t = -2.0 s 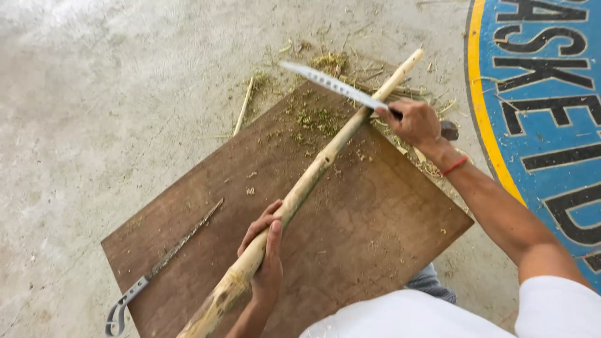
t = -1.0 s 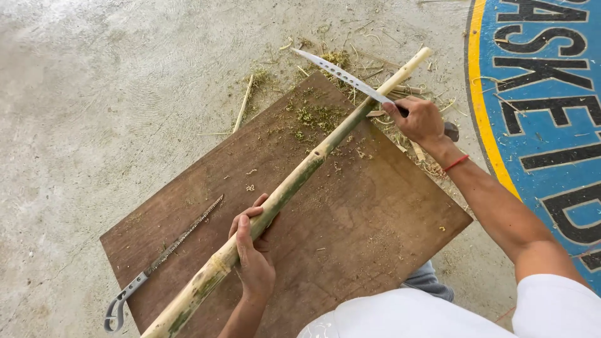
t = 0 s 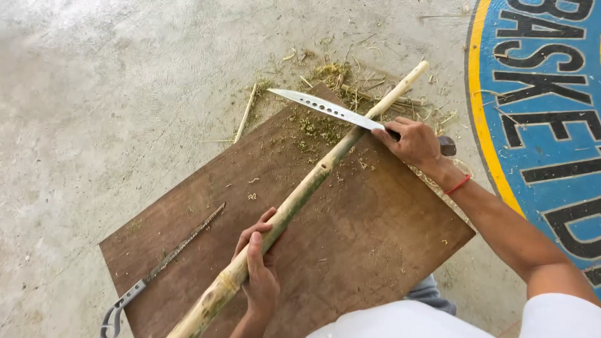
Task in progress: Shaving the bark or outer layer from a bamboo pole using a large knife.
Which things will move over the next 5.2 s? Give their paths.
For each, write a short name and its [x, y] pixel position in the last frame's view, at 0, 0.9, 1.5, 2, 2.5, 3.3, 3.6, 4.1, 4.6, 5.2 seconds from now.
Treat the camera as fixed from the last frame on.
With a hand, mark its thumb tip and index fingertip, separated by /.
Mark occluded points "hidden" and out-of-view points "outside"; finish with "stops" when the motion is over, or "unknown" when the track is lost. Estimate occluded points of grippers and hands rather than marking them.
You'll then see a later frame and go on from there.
bamboo pole: [300, 195] [297, 198] [301, 198] [299, 200] [305, 201] [308, 199] [308, 198] [310, 199] [313, 199] [315, 200]
large knife with perforated blade: [361, 120] [378, 95] [394, 93] [387, 103] [388, 105] [389, 98] [389, 102] [385, 99] [389, 97] [385, 106]
left hand: [256, 234]/[271, 227] [254, 235]/[268, 229] [260, 235]/[271, 228] [259, 237]/[272, 231] [263, 243]/[276, 236] [279, 242]/[289, 236] [274, 242]/[285, 236] [279, 242]/[289, 237] [284, 243]/[293, 238] [291, 246]/[298, 241]
right hand: [378, 125]/[386, 124] [396, 106]/[395, 118] [402, 103]/[397, 109] [398, 107]/[398, 119] [399, 108]/[396, 116] [400, 105]/[398, 117] [399, 109]/[397, 119] [397, 107]/[395, 118] [397, 106]/[393, 115] [396, 112]/[393, 120]

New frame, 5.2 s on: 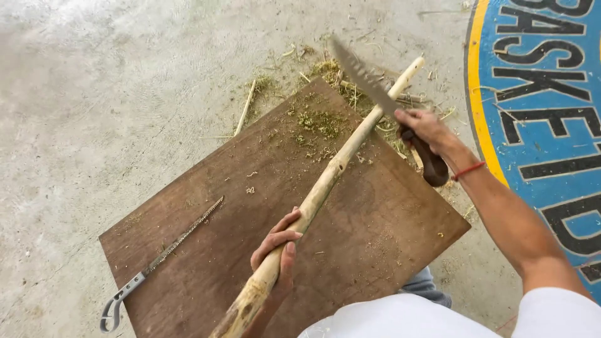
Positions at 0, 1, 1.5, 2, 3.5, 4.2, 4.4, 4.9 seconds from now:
bamboo pole: [316, 196] [293, 186] [297, 185] [300, 185] [308, 188] [309, 188] [307, 188] [308, 195]
large knife with perforated blade: [386, 103] [386, 97] [376, 96] [365, 120] [373, 99] [370, 105] [360, 104] [365, 113]
left hand: [291, 242]/[298, 237] [256, 216]/[257, 210] [258, 216]/[266, 211] [259, 219]/[266, 213] [269, 245]/[273, 231] [271, 241]/[281, 232] [268, 242]/[278, 234] [271, 244]/[280, 238]
right hand: [397, 110]/[393, 118] [398, 103]/[390, 110] [391, 114]/[395, 111] [386, 131]/[397, 129] [386, 116]/[399, 118] [384, 120]/[396, 120] [378, 127]/[389, 127] [380, 123]/[395, 124]

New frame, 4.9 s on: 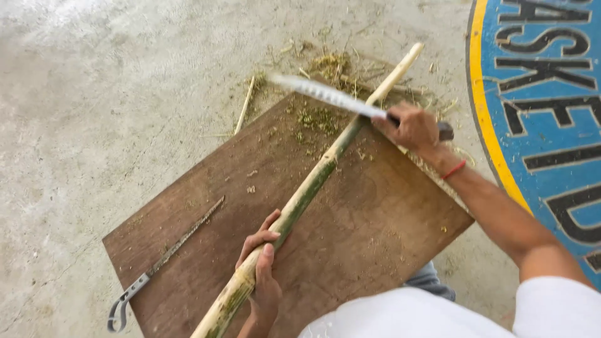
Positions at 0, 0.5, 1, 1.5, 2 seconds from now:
large knife with perforated blade: [362, 108] [360, 109] [363, 107] [362, 104] [372, 91]

